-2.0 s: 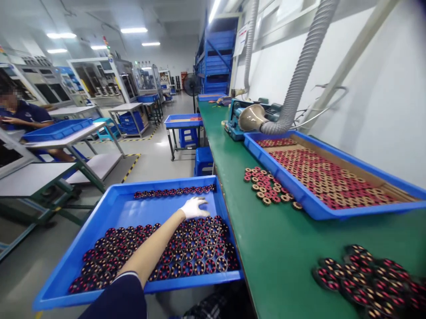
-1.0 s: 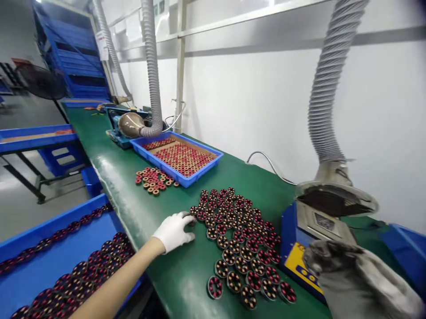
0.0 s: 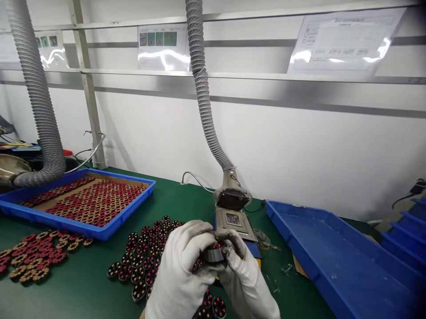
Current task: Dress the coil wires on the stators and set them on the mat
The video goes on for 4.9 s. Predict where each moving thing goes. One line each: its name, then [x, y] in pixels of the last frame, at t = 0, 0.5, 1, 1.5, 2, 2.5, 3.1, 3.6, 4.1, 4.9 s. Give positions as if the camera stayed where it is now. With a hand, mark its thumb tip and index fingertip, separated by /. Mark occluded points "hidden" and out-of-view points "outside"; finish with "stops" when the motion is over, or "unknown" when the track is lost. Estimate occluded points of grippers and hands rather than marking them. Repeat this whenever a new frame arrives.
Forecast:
round stator with red coils: [214, 253] [214, 258] [209, 249] [198, 253] [203, 249] [192, 251] [193, 253] [202, 249] [194, 253] [201, 255]
left hand: [212, 256]/[215, 239] [207, 259]/[215, 247] [205, 260]/[209, 238] [193, 255]/[203, 244] [206, 268]/[206, 240] [176, 240]/[185, 235] [189, 251]/[197, 241] [207, 275]/[205, 239] [185, 238]/[188, 241] [182, 251]/[192, 244]
right hand: [225, 244]/[223, 232] [234, 243]/[232, 243] [215, 248]/[210, 237] [206, 248]/[202, 235] [214, 245]/[208, 237] [200, 250]/[194, 237] [201, 248]/[198, 234] [214, 242]/[206, 235] [209, 251]/[201, 242] [212, 252]/[205, 235]

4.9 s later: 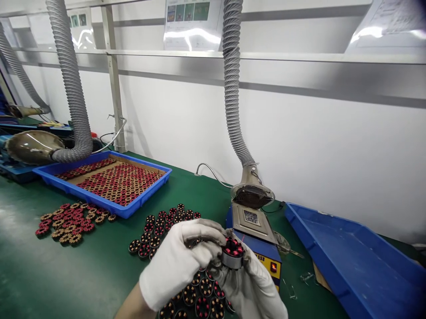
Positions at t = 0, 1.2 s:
left hand: [212, 246]/[224, 242] [217, 235]/[217, 218]
right hand: [246, 254]/[233, 232] [221, 256]/[243, 258]

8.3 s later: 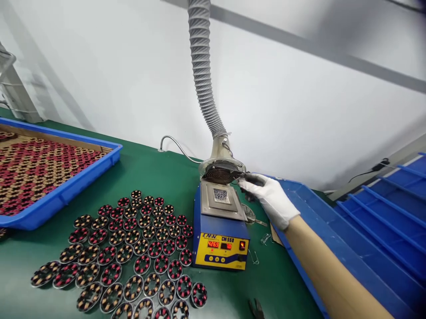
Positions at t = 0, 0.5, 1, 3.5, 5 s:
round stator with red coils: [252, 181] [237, 245] hidden hidden hidden
round stator with red coils: hidden hidden hidden [23, 290] outside
right hand: [238, 181]/[237, 176] [263, 242]/[245, 228] unknown

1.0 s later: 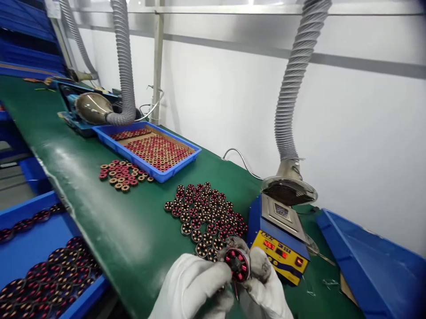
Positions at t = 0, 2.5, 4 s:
round stator with red coils: hidden [174, 205] [287, 231]
left hand: [221, 290]/[230, 269] [177, 217]/[180, 216] [283, 238]/[300, 226]
right hand: [245, 284]/[251, 277] [275, 240]/[266, 233] [301, 246]/[295, 226]

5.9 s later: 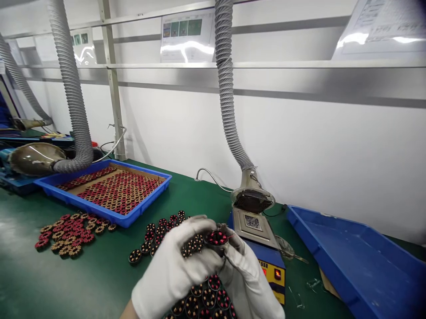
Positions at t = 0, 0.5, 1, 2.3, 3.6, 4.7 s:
round stator with red coils: [217, 239] [227, 245] [214, 247] [215, 249] [211, 243] [208, 248]
left hand: [212, 250]/[217, 231] [225, 264]/[227, 235] [204, 236]/[211, 240] [207, 245]/[213, 245] [218, 244]/[223, 224] [196, 223]/[200, 217]
right hand: [224, 244]/[221, 226] [240, 242]/[227, 234] [226, 251]/[220, 234] [228, 247]/[216, 237] [212, 260]/[219, 249] [206, 256]/[216, 253]

